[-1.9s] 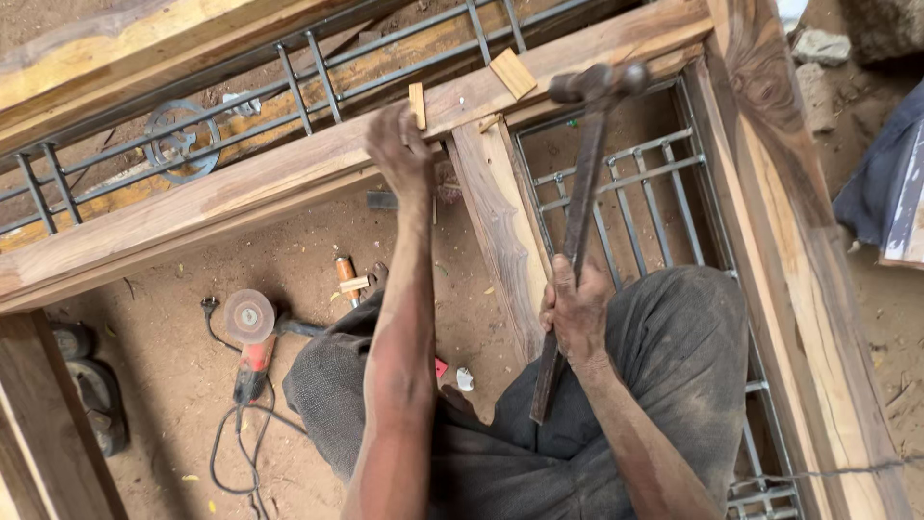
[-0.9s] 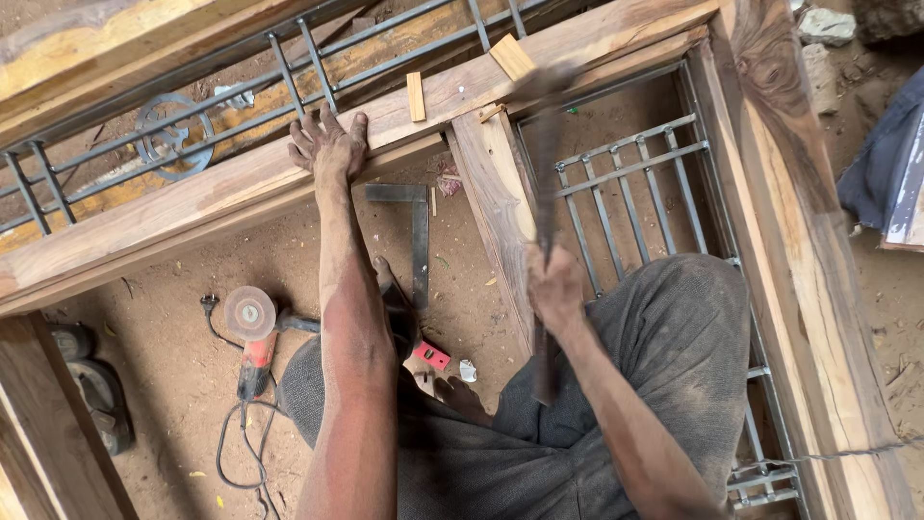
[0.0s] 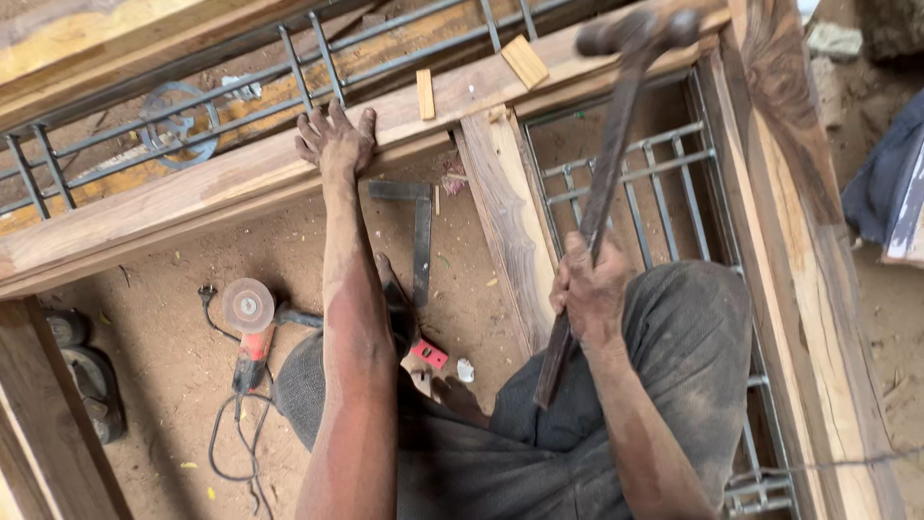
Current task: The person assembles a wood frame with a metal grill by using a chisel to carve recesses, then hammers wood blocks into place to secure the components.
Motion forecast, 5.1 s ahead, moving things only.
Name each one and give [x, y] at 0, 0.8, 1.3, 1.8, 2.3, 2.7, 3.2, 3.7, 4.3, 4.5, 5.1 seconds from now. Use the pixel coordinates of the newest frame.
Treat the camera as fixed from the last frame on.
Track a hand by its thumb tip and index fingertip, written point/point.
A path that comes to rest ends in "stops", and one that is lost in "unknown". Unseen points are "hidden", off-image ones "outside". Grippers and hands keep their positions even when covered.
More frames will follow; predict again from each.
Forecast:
ball-peen hammer with metal handle: [602, 195] [714, 197] [669, 187] [563, 232] [616, 234] [551, 247] [565, 245] [564, 326] stops
small wooden peg: [497, 114] [497, 114] [497, 114] [497, 114] [497, 114] [497, 114] [497, 114] [497, 114] [515, 111] [512, 108] hidden
left hand: [369, 114]/[336, 103] [366, 119]/[333, 111] [368, 115]/[336, 108] [364, 113]/[330, 104] [366, 117]/[342, 117] [362, 115]/[339, 112] [364, 115]/[341, 112] [362, 113]/[329, 101] [486, 108]/[476, 111] [479, 101]/[475, 115] [488, 123]/[479, 123]
right hand: [571, 237]/[570, 244] [604, 248]/[593, 260] [618, 240]/[603, 264] [550, 242]/[550, 261] [616, 229]/[600, 246] [552, 238]/[541, 256] [558, 244]/[556, 261] [558, 306]/[551, 327] [552, 313]/[548, 333] stops

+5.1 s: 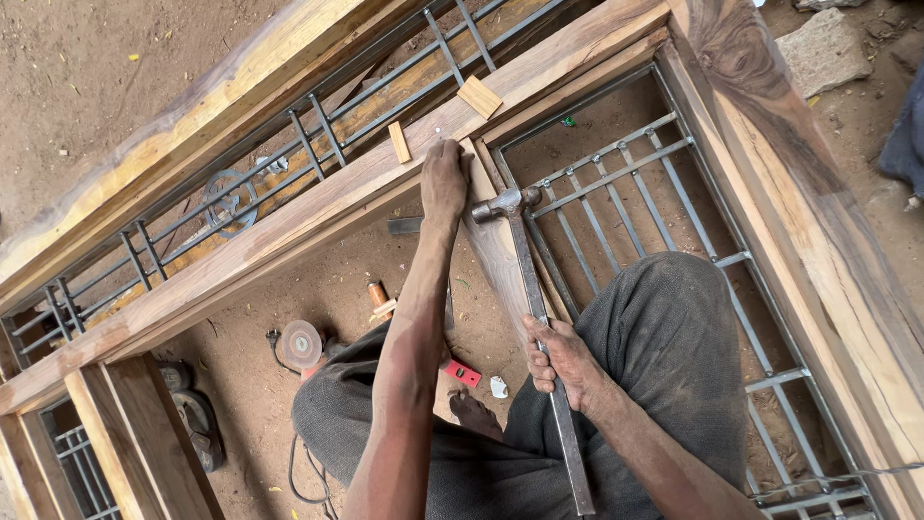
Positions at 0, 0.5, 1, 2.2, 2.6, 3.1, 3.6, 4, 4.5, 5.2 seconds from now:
ball-peen hammer with metal handle: [543, 335] [537, 338] [539, 331] [540, 329] [541, 336] [542, 334] [544, 332] [569, 352] [568, 345] [566, 354]
small wooden peg: hidden hidden hidden [446, 157] [445, 170] [442, 184] [443, 215] [445, 252] [466, 241] [463, 241]
left hand: [465, 155]/[458, 156] [465, 136]/[458, 144] [458, 130]/[448, 142] [445, 148]/[447, 172] [444, 168]/[444, 163] [438, 188]/[439, 197] [427, 164]/[430, 169] [447, 236]/[450, 237] [476, 222]/[479, 218] [482, 219]/[487, 222]
right hand: [529, 319]/[535, 339] [524, 323]/[529, 342] [526, 324]/[531, 342] [527, 321]/[532, 340] [526, 324]/[532, 342] [528, 322]/[532, 338] [524, 327]/[528, 334] [558, 360]/[566, 332] [554, 356]/[574, 319] [545, 349]/[565, 312]

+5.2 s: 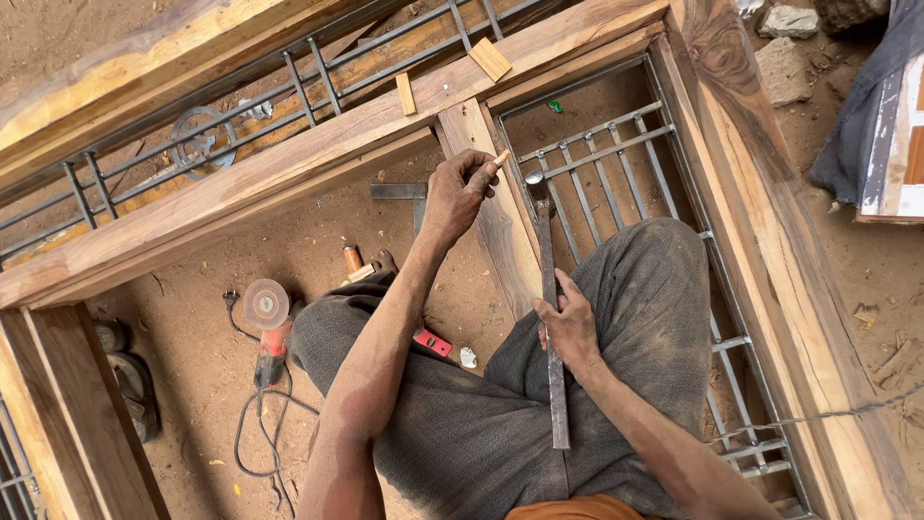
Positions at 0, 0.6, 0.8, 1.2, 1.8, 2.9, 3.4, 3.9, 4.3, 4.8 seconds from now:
wooden-handled chisel with orange blade: [357, 267] [357, 267] [357, 267] [357, 267] [357, 267] [357, 267] [357, 267] [351, 269] [358, 276] [295, 262]
small wooden peg: [500, 159] [504, 152] [507, 155] [507, 172] [509, 189] [499, 185] [488, 183] stops
left hand: [494, 164]/[496, 170] [496, 160]/[501, 162] [498, 163]/[503, 165] [498, 172]/[504, 181] [503, 194]/[507, 197] [494, 194]/[499, 197] [437, 197]/[435, 191] [347, 260]/[333, 267] [347, 264]/[323, 268] [267, 232]/[223, 236]
right hand: [534, 300]/[553, 270] [548, 304]/[560, 265] [542, 309]/[553, 271] [517, 176]/[518, 154] [519, 172]/[520, 191] [498, 182]/[507, 187] [502, 172]/[503, 178] [499, 190]/[496, 182] [499, 190]/[501, 176] [529, 174]/[535, 162]

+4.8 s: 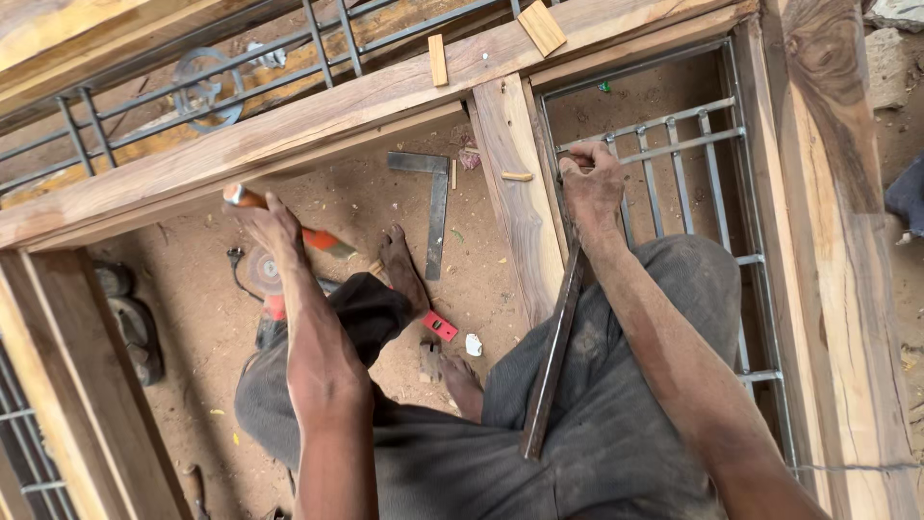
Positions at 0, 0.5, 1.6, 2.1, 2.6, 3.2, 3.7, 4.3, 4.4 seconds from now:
ball-peen hammer with metal handle: [569, 300] [568, 294] [620, 302] outside [758, 323] [728, 316] [749, 303] [675, 309] [637, 292]
wooden-handled chisel with orange blade: [300, 231] [391, 188] [514, 181] [503, 179] [502, 160] [515, 168] [517, 159] [512, 160] [504, 160]
left hand: [271, 196]/[223, 197] [334, 112]/[327, 110] [558, 130]/[532, 132] [561, 131]/[537, 146] [568, 113]/[539, 124] [578, 117]/[553, 121] [582, 110]/[554, 109] [576, 114]/[552, 124] [569, 117]/[543, 131]
right hand: [568, 164]/[576, 151] [563, 251]/[577, 242] [596, 230]/[595, 229] [757, 311]/[822, 241] [701, 296]/[782, 190] [713, 272]/[732, 201] [721, 269]/[746, 194] [654, 242]/[670, 188] [622, 226]/[624, 215]

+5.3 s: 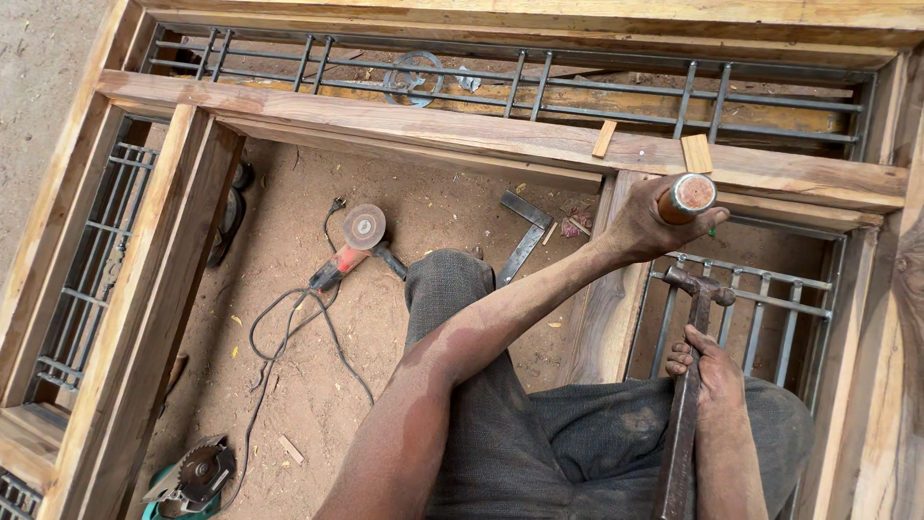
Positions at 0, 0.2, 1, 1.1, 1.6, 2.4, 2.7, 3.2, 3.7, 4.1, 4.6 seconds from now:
ball-peen hammer with metal handle: [687, 383] [686, 383] [681, 381] [675, 383] [681, 373] [662, 380] [659, 377] [661, 376] [643, 347] [650, 356] [662, 379]
wooden-handled chisel with orange blade: [673, 209] [671, 208] [531, 176] [518, 218] [522, 276] [527, 260] [556, 227] [576, 208] [442, 41] [503, 106] [676, 148]
thin wooden stick: [549, 233] [549, 233] [549, 233] [549, 233] [549, 233] [555, 225] [586, 223] [653, 219] [663, 230] stops
left hand: [721, 222]/[702, 212] [715, 221]/[698, 210] [561, 144]/[544, 154] [537, 180]/[525, 185] [533, 264]/[521, 265] [547, 243]/[538, 246] [597, 231]/[597, 222] [616, 213]/[625, 198] outside [521, 31]/outside [714, 110]/[692, 122]
right hand: [692, 328]/[696, 332] [690, 327]/[693, 330] [692, 325]/[690, 329] [687, 325]/[685, 329] [689, 337]/[684, 338] [677, 322]/[679, 325] [679, 321]/[679, 321] [681, 321]/[676, 320] [672, 308]/[670, 311] [671, 313]/[668, 314] [679, 321]/[680, 326]

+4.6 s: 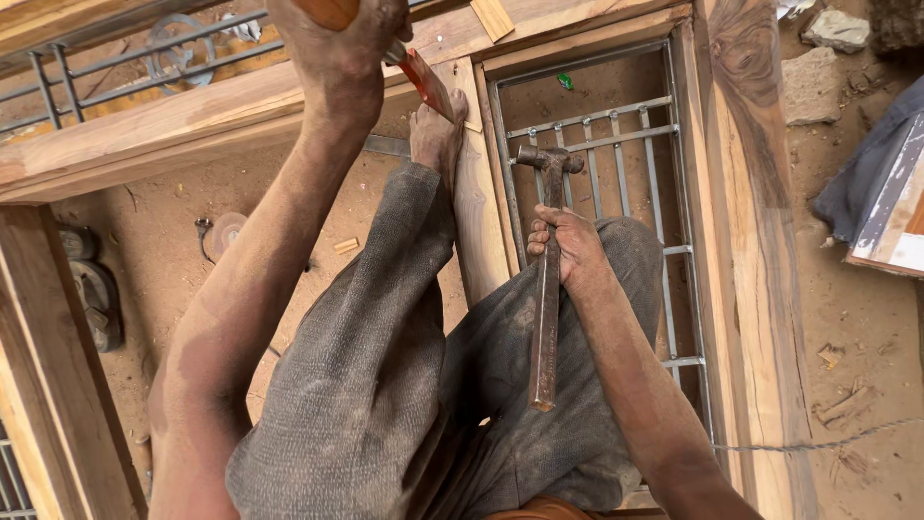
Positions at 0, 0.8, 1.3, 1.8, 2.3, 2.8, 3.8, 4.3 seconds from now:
ball-peen hammer with metal handle: [549, 267] [559, 269] [570, 249] [728, 24] [642, 73] [606, 124] [642, 140] [668, 147]
wooden-handled chisel with orange blade: [387, 46] [432, 78] [435, 80] [461, 61] [464, 69] [459, 70] [460, 70] [457, 59]
left hand: outside/[389, 6] [470, 67]/[453, 58] [481, 64]/[462, 70] [508, 59]/[488, 62] [511, 68]/[488, 67] [508, 65]/[486, 66] [504, 60]/[485, 56] [501, 72]/[481, 65]
right hand: [543, 205]/[547, 209] [549, 208]/[551, 211] [553, 203]/[559, 193] [680, 141]/[766, 6] [616, 164]/[644, 59] [600, 161]/[616, 68] [615, 157]/[619, 58] [622, 168]/[668, 51]

